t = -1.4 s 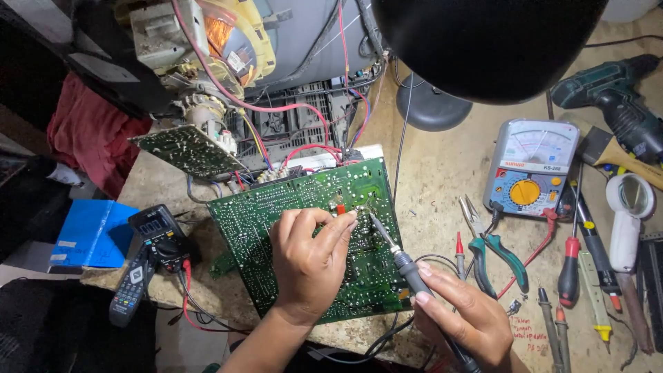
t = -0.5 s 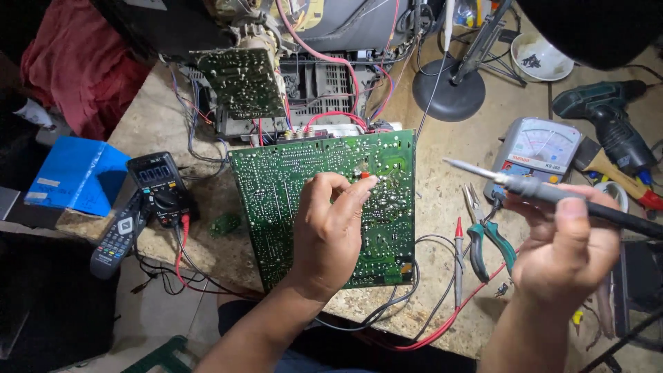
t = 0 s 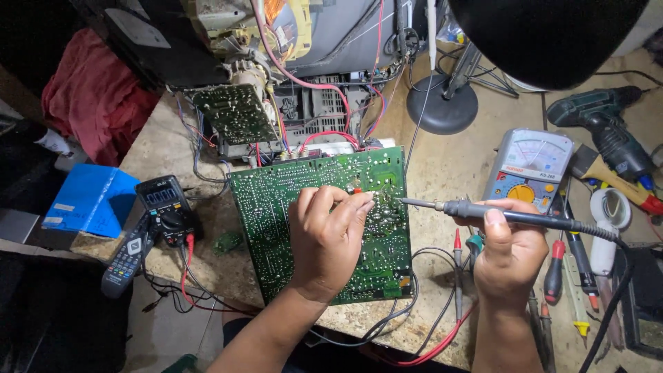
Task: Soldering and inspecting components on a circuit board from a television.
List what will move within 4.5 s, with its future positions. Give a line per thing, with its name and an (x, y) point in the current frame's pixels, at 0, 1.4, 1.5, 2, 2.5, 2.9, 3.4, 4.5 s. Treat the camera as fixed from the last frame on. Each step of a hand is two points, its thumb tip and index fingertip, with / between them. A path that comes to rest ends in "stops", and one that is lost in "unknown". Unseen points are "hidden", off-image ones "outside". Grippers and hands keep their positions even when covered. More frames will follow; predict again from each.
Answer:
left hand: (366, 200)/(370, 200) (371, 202)/(372, 199) (371, 201)/(372, 199) (372, 203)/(374, 199) (371, 195)/(376, 196) (367, 193)/(375, 199) (366, 195)/(379, 191) (377, 193)/(383, 194)
right hand: (493, 212)/(485, 205) (484, 212)/(478, 207) (482, 212)/(477, 206) (481, 216)/(476, 206) (480, 216)/(479, 208) (481, 214)/(478, 207) (488, 216)/(483, 206) (481, 215)/(475, 208)

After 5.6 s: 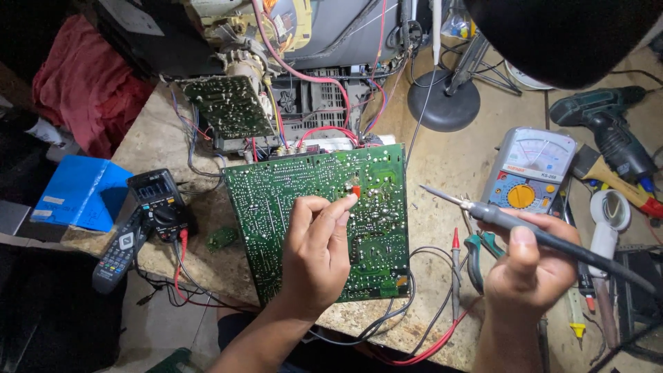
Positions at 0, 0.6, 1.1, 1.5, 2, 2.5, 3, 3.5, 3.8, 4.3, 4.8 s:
grey soldering iron: (510, 222) (512, 236) (528, 248) (514, 250) (514, 218) (488, 212) stops
thin solder wire: (363, 193) hidden hidden hidden (384, 216) (384, 212) (387, 209) stops
left hand: (344, 214)/(350, 194) (341, 234)/(349, 215) (361, 239)/(360, 228) (363, 231)/(364, 230) (372, 224)/(367, 222) (375, 222)/(367, 221) (377, 218)/(371, 219) (378, 218)/(371, 216) (376, 218)/(370, 216) (377, 216)/(371, 214) (377, 213)/(373, 211)
right hand: (521, 235)/(525, 220) (496, 228)/(502, 219) (527, 255)/(531, 243) (521, 256)/(513, 243) (524, 223)/(520, 210) (491, 211)/(482, 205) (491, 214)/(482, 205) (490, 215)/(482, 205) (490, 215)/(481, 205) (489, 216)/(485, 205) (488, 220)/(486, 208)

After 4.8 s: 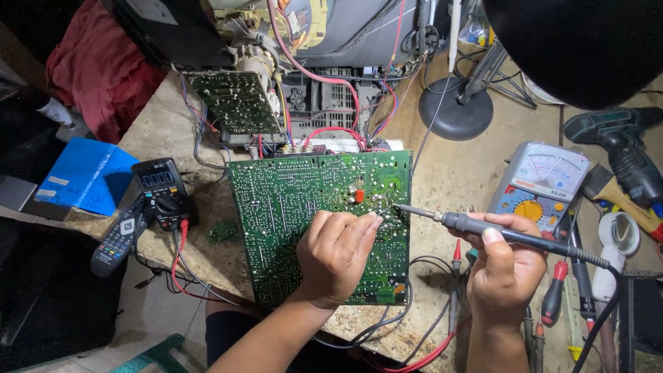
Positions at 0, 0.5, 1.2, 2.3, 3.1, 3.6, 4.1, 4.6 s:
grey soldering iron: (489, 229) (487, 229) (487, 231) (485, 232) (485, 232) (505, 243) (495, 241) (506, 246)
left hand: (378, 217)/(373, 216) (379, 216)/(374, 215) (379, 215)/(375, 213) (386, 213)/(384, 212) (391, 213)/(388, 212) (374, 234)/(368, 228) (380, 230)/(378, 222) (379, 228)/(377, 224)
right hand: (490, 234)/(490, 220) (490, 234)/(489, 221) (489, 236)/(488, 223) (488, 238)/(486, 225) (489, 237)/(482, 225) (509, 249)/(503, 234) (490, 242)/(491, 229) (506, 251)/(509, 238)

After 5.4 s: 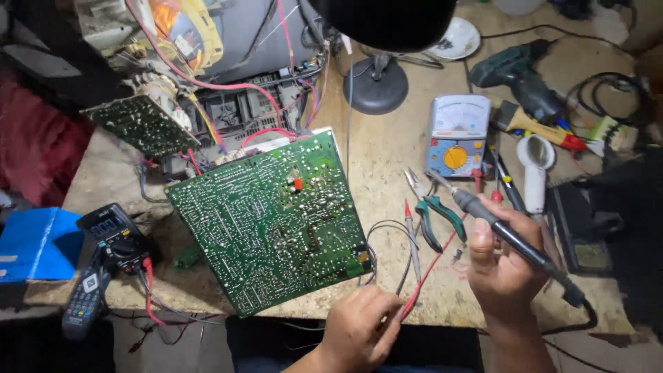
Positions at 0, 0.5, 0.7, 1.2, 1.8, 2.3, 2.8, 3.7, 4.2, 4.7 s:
grey soldering iron: (493, 223) outside outside (624, 239) (624, 239) (624, 239) hidden hidden hidden hidden
white magnifying glass: (536, 167) (536, 167) (536, 167) (536, 166) (544, 171) (367, 254) (337, 221) (340, 232) (340, 233) (335, 229)
beige tester pen with yellow tip: (517, 202) (517, 202) (517, 202) (517, 202) (517, 202) (517, 202) (547, 242) (407, 190) (403, 194) (401, 193)
left hand: (401, 313)/(402, 305) (442, 350)/(444, 345) (443, 355)/(444, 342) (444, 361)/(442, 356) (435, 338)/(431, 328) (366, 285)/(364, 256) (313, 226)/(301, 193) (313, 224)/(302, 199) (314, 224)/(304, 199) (312, 219)/(299, 194)
right hand: (484, 223)/(492, 208) outside (659, 274)/(660, 265) (526, 217)/(528, 210) (546, 205)/(563, 203) (495, 266)/(502, 258) (552, 258)/(562, 253) (374, 190)/(384, 180) (368, 196)/(375, 186) (368, 197)/(375, 185)

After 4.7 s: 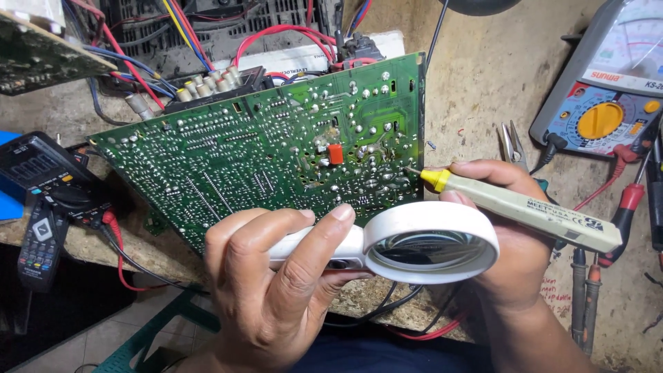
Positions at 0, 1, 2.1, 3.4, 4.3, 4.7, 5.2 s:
white magnifying glass: (385, 243) (359, 246) (367, 240) (364, 237) (356, 234) (356, 230) (353, 228)
beige tester pen with yellow tip: (521, 208) (496, 205) (500, 200) stops
left hand: (362, 267)/(342, 213) (352, 273)/(331, 214) (357, 268)/(336, 212) (357, 266)/(337, 211) (353, 262)/(332, 207) stops
right hand: (449, 196)/(462, 172) (435, 187)/(451, 162) (436, 188)/(448, 165) (439, 193)/(453, 166) stops

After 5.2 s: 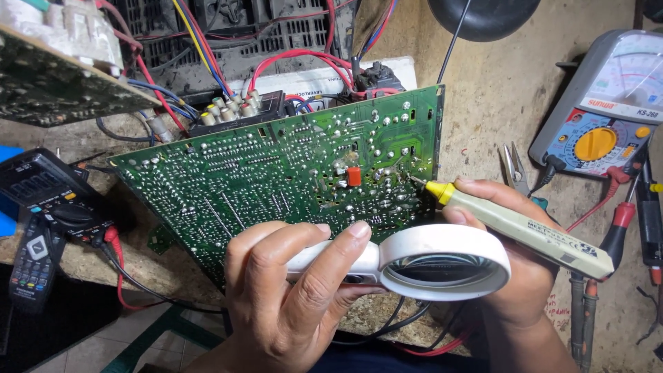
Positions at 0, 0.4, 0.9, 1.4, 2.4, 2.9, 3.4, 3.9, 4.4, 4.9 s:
left hand: (379, 283)/(357, 228) (381, 289)/(359, 232) (383, 287)/(363, 234) (382, 286)/(359, 234) (386, 288)/(364, 233) (383, 293)/(365, 235) stops

